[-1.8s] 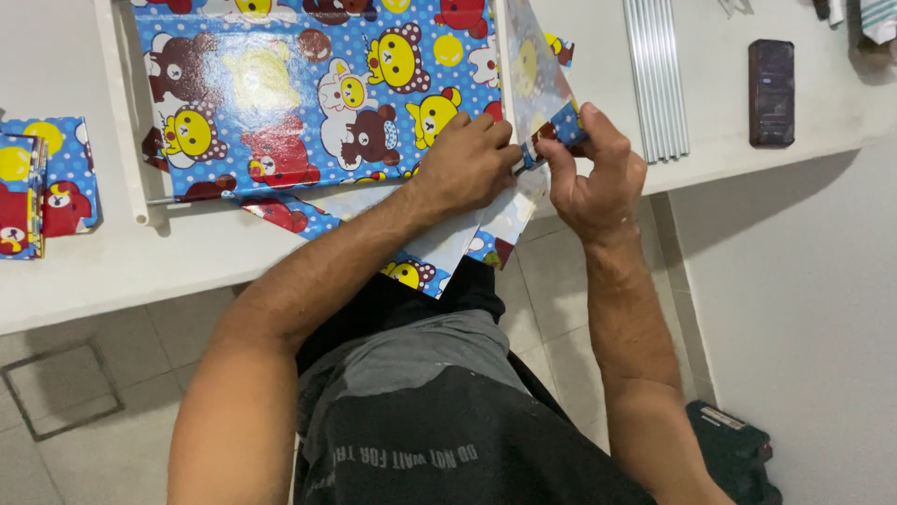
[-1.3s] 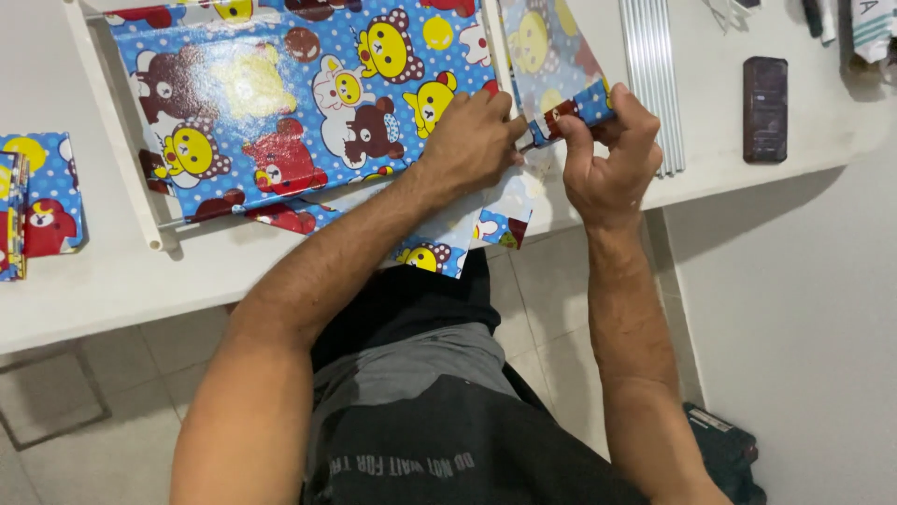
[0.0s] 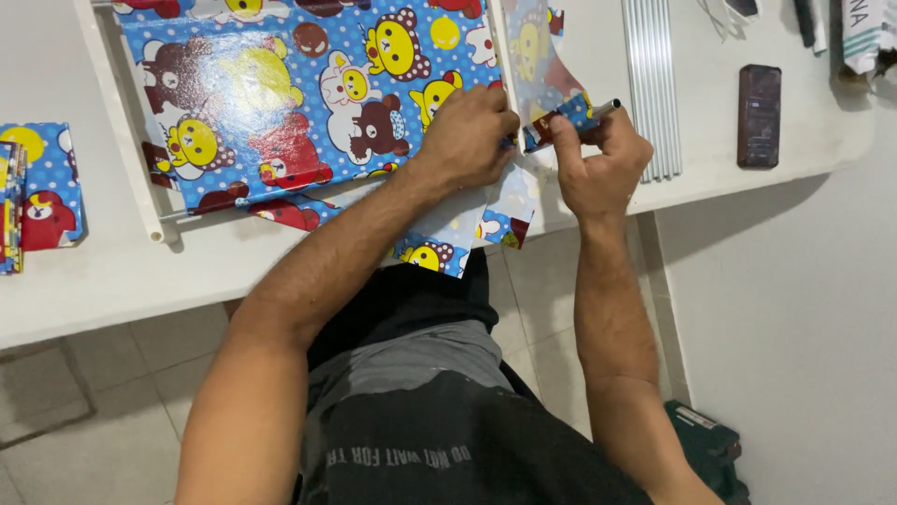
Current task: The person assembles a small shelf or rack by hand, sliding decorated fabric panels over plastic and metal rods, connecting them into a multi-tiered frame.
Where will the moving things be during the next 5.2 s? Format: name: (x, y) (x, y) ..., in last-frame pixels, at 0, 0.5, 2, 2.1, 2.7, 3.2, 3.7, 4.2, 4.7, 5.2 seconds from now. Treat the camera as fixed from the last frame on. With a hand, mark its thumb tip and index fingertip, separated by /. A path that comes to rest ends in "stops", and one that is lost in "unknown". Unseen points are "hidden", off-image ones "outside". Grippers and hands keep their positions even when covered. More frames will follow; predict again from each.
small bear-print side panel on two rods: (544, 65) (535, 38) (532, 43) (537, 42) (542, 35) (540, 37) (532, 36) (529, 45) (525, 56) (530, 46)
left hand: (519, 145)/(514, 125) outside (509, 162)/(514, 135) (513, 162)/(518, 139) (534, 155)/(525, 141) (526, 156)/(524, 135) (504, 167)/(518, 129) (504, 173)/(495, 101) (511, 151)/(496, 123) (530, 156)/(520, 127)
right hand: (557, 116)/(576, 125) (540, 130)/(555, 143) (547, 126)/(569, 145) (579, 104)/(584, 101) (635, 93)/(581, 117) (634, 91)/(593, 118) (544, 136)/(568, 87) (517, 138)/(527, 142) (547, 136)/(559, 131) (616, 91)/(603, 118)

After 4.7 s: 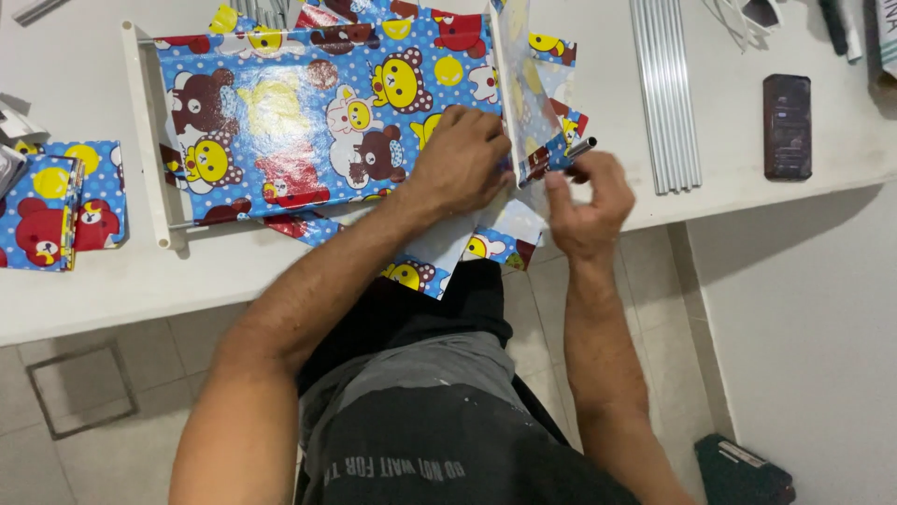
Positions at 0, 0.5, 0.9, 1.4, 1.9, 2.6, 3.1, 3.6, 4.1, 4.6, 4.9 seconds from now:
small bear-print side panel on two rods: (527, 93) (527, 84) (524, 76) (529, 75) (530, 79) (537, 81) (535, 84) (536, 50) (545, 74) stops
left hand: (517, 182)/(502, 154) (534, 188)/(526, 159) (536, 185)/(528, 161) (536, 187)/(529, 162) (536, 183)/(525, 158) (534, 185)/(524, 156) (539, 192)/(530, 148) (565, 132)/(568, 132) (551, 157)/(542, 127) (529, 181)/(529, 166) (529, 184)/(529, 169)
right hand: (545, 171)/(560, 166) (610, 130)/(600, 155) (573, 146)/(585, 123) (574, 150)/(601, 126) (589, 144)/(582, 124) (604, 134)/(561, 101) (612, 142)/(601, 133) (606, 137)/(637, 136) (640, 137)/(632, 131) (648, 141)/(622, 131) (644, 148)/(619, 138)

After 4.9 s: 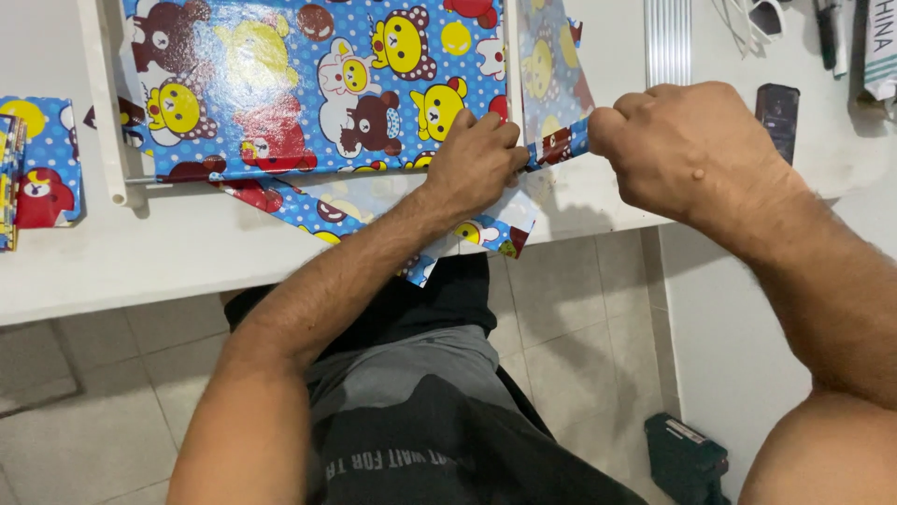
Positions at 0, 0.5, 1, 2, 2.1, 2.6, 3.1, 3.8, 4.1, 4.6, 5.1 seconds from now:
bear-print fabric shelf with white end bars: (311, 77) (314, 75) (326, 93) (322, 93) (323, 98) (322, 97) (317, 90) (310, 89) (317, 95) (327, 96) (348, 85)
left hand: (518, 174)/(519, 158) (516, 172)/(519, 161) outside outside outside (512, 0)/outside outside outside outside outside (175, 96)/(120, 63)
right hand: (643, 149)/(617, 136) (581, 144)/(629, 135) outside outside outside outside unknown

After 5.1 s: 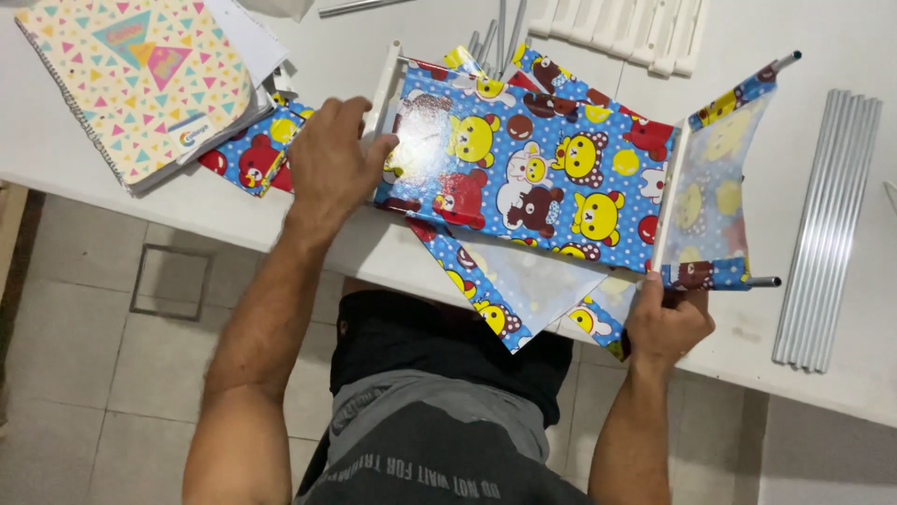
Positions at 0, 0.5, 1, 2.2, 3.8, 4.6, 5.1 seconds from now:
bear-print fabric shelf with white end bars: (521, 168) (507, 163) (505, 153) stops
short metal rod: hidden hidden outside outside (423, 179) (427, 175) (484, 236)
folded bear-print fabric piece: (252, 151) (252, 151) (252, 151) (252, 151) hidden (216, 119) (384, 61)
left hand: (398, 144)/(376, 116) (382, 165)/(373, 129) (388, 166)/(377, 136) (387, 172)/(378, 150) unknown
right hand: (652, 272)/(665, 280) (696, 291)/(729, 313) (460, 156)/(485, 161) outside (476, 208)/(480, 201) (477, 212)/(481, 202) (475, 233)/(484, 262)

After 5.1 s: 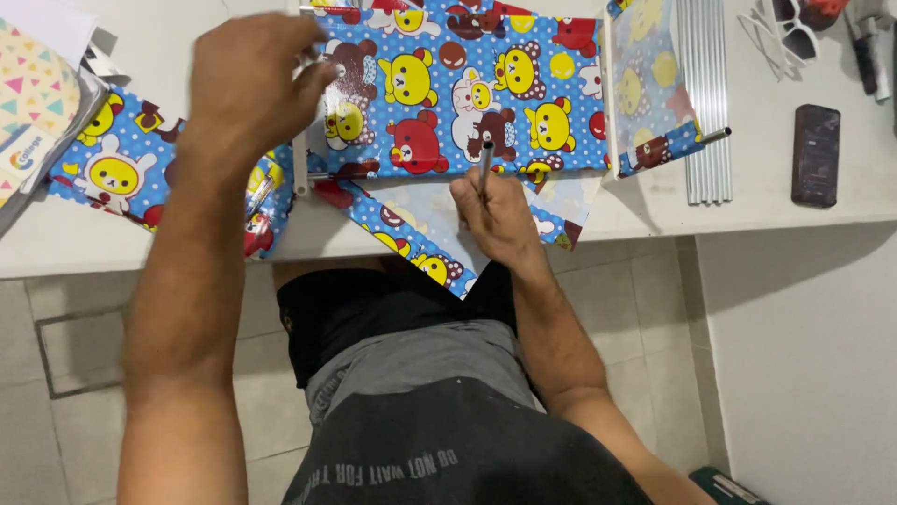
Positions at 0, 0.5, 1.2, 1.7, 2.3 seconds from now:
bear-print fabric shelf with white end bars: (457, 95) (446, 97) (413, 93) (392, 140) (411, 102)
small bear-print side panel on two rods: (650, 79) (642, 29) (383, 11) outside (220, 58)
short metal rod: (484, 175) (524, 158) (551, 171) (548, 40) (640, 132)
folded bear-print fabric piece: (325, 17) (384, 21) (314, 145) (329, 183) (419, 165)
left hand: (338, 70)/(319, 51) (389, 20)/(375, 32) (342, 145)/(353, 131) (362, 201)/(360, 191) (478, 176)/(455, 163)
right hand: (455, 184)/(469, 212) (489, 168)/(470, 182) (477, 196)/(481, 188) (520, 69)/(499, 74) (599, 115)/(585, 117)

